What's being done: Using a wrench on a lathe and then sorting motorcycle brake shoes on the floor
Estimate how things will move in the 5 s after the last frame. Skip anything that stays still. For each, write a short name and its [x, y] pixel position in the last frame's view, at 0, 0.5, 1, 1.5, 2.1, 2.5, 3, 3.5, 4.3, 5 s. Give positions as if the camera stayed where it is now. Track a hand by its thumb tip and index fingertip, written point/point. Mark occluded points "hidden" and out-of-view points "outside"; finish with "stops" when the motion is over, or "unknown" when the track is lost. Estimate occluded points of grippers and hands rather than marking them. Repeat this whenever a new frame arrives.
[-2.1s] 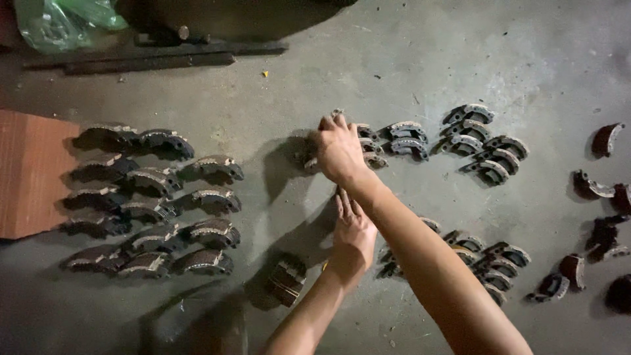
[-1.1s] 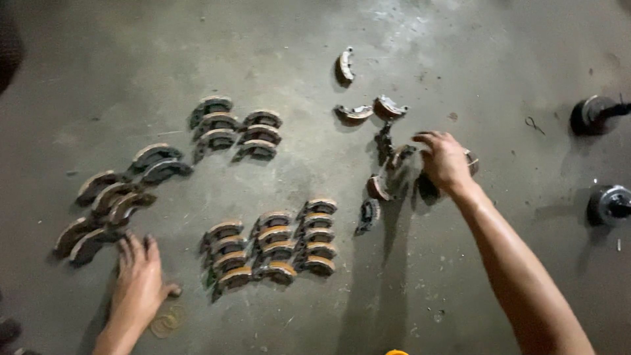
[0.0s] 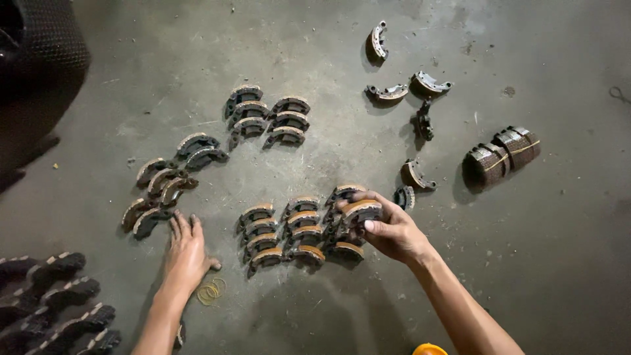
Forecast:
brake shoe with orange lining: [361, 212] [311, 241] [306, 239] [301, 242] [305, 252] [305, 258] [294, 250] [300, 256] [301, 174] [265, 190]
brake shoe with orange lining: [378, 40] [378, 40] [378, 40] [378, 40] [378, 40] [378, 40] [378, 40] [378, 40] [378, 40] [414, 34]
left hand: [219, 264]/[194, 218] [277, 238]/[278, 226] [290, 250]/[286, 228] [283, 250]/[283, 229] [284, 259]/[287, 242] [294, 260]/[293, 253] [269, 235]/[279, 234] [275, 247]/[283, 253] [251, 255]/[229, 216] [246, 260]/[222, 214]
right hand: [369, 227]/[355, 199] [315, 246]/[315, 237] [317, 245]/[311, 222] [315, 259]/[303, 230] [316, 265]/[307, 231] [313, 269]/[297, 241] [309, 277]/[308, 262] [305, 283]/[300, 253] [297, 176]/[302, 176] [404, 46]/[420, 37]

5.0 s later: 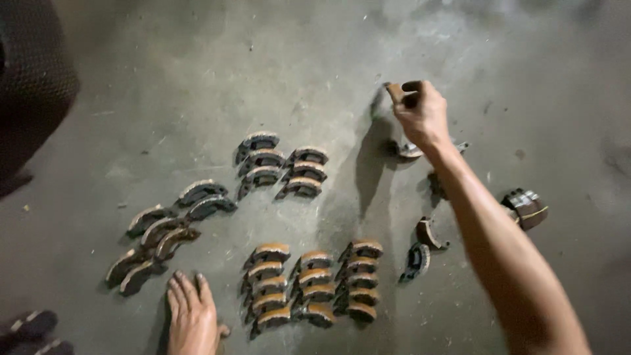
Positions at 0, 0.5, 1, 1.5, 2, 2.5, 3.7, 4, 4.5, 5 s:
brake shoe with orange lining: [398, 95] [314, 220] [267, 247] stops
brake shoe with tan lining: [405, 151] [405, 151] [348, 164] [196, 247] [56, 269] stops
brake shoe with orange-brown lining: [437, 184] [437, 184] [437, 184] [437, 184] [437, 184] [437, 184] [266, 246] [282, 238] [308, 228] [308, 228]
dark brake shoe with brown lining: [430, 234] [430, 234] [430, 234] [430, 234] [430, 234] [430, 234] [430, 234] [430, 234] [430, 234] [370, 226]
left hand: [225, 328]/[198, 279] [216, 322]/[189, 273] [218, 316]/[188, 273] [204, 310]/[191, 272] [178, 306]/[161, 292] [188, 323]/[152, 281] [196, 319]/[167, 274] [196, 320]/[164, 272] [183, 322]/[155, 272] [182, 321]/[153, 273]
right hand: [388, 104]/[404, 95] [331, 223]/[316, 217] [354, 163]/[349, 150] [211, 254]/[216, 244] [77, 268]/[60, 257] [189, 213]/[179, 204] [290, 236]/[266, 247] [289, 246]/[281, 225] [338, 231]/[334, 214] [379, 245]/[371, 224]

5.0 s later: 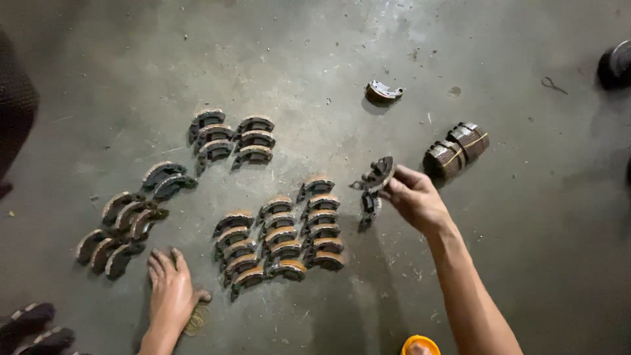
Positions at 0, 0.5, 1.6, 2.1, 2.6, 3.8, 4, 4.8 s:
dark brake shoe with brown lining: [378, 176] [328, 210] [297, 118] [252, 113] [255, 110] [264, 106] stops
silver-sided brake shoe: [384, 93] [384, 93] [384, 93] [384, 93] [384, 93] [300, 195] [287, 209] [319, 137]
dark brake shoe with pale edge: [254, 139] [254, 139] [254, 139] [254, 139] [251, 139] [267, 135] stops
dark brake shoe with pale edge: [252, 155] [252, 155] [252, 155] [252, 155] [249, 154] [268, 152] stops
right hand: [389, 184]/[378, 167] [343, 213]/[321, 194] [292, 123]/[300, 112] [283, 107]/[279, 99] [257, 161]/[240, 114] [312, 199]/[299, 169] [302, 209]/[291, 183] [319, 140]/[325, 131]

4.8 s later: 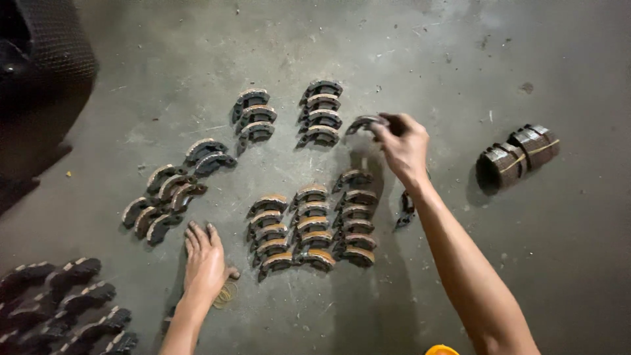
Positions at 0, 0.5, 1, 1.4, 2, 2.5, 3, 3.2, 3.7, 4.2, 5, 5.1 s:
silver-sided brake shoe: [369, 124] [356, 131] [356, 131] [356, 131] [356, 131] [363, 135] [304, 258] [286, 279] [272, 291] [244, 310] [304, 202] [339, 154]
dark grey brake shoe: [406, 209] [406, 209] [419, 202] [408, 204] [395, 210] stops
right hand: [372, 128]/[378, 119] [418, 180]/[442, 181] [410, 210]/[420, 200] [404, 212]/[417, 198] [404, 179]/[414, 170] [362, 144]/[368, 128] [300, 274]/[290, 243] [283, 296]/[273, 263] [268, 309]/[263, 277] [255, 324]/[243, 292] [308, 208]/[308, 187] [339, 163]/[342, 147]

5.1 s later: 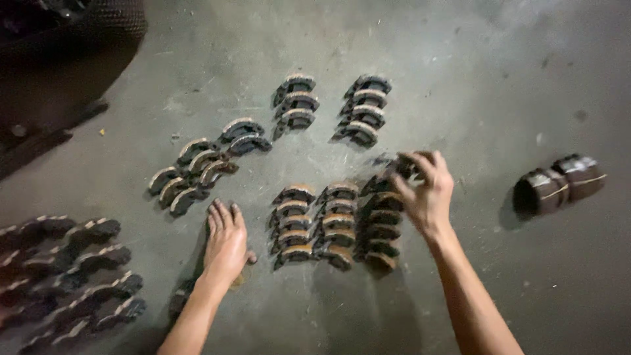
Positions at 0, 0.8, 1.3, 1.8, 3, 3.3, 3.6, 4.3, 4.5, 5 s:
dark brake shoe with brown lining: [370, 84] [386, 87] [406, 126] [296, 242] [286, 283] [316, 243] [428, 127] [399, 130] stops
silver-sided brake shoe: [396, 165] [393, 140] stops
dark brake shoe with pale edge: [368, 99] [368, 99] [368, 99] [368, 99] [368, 99] [368, 99] [368, 99] [368, 99] [365, 107] [329, 161]
left hand: [251, 258]/[233, 206] [255, 252]/[243, 203] [261, 250]/[245, 203] [257, 246]/[234, 200] [246, 239]/[231, 195] [246, 250]/[228, 200] [246, 255]/[229, 201] [246, 253]/[232, 204] [245, 250]/[235, 205] [253, 258]/[231, 208]
right hand: [390, 173]/[399, 157] [398, 88]/[400, 83] [411, 138]/[415, 122] [318, 262]/[312, 231] [302, 299]/[267, 280] [319, 253]/[311, 232] [416, 132]/[433, 118] [392, 100]/[392, 87] [376, 101]/[374, 96] [325, 179]/[327, 162]

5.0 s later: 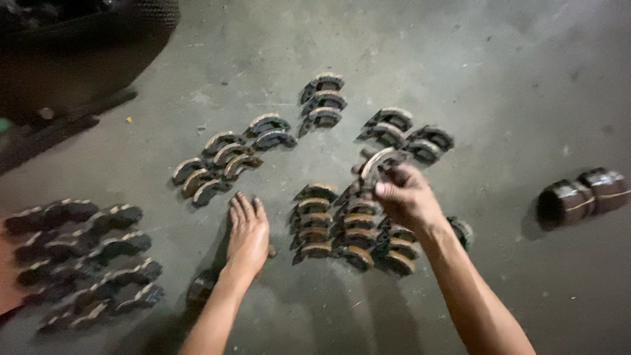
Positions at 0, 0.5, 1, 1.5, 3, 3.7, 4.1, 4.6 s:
dark grey brake shoe: [461, 232] [461, 232] [461, 232] hidden [329, 168] [282, 105] stops
dark brake shoe with pale edge: [377, 168] [303, 247] [301, 244] [457, 174] [446, 131] stops
left hand: [270, 253]/[254, 201] [273, 251]/[256, 200] [268, 247]/[255, 197] [274, 248]/[264, 199] [282, 217]/[274, 193] [278, 224]/[275, 193] [289, 226]/[279, 187] [302, 238]/[284, 240]
right hand: [368, 185]/[369, 167] [304, 268]/[306, 238] [303, 257]/[304, 229] [440, 171]/[447, 160] [325, 169]/[327, 162] [312, 121]/[305, 113] [400, 302]/[394, 295] [376, 314]/[366, 296]

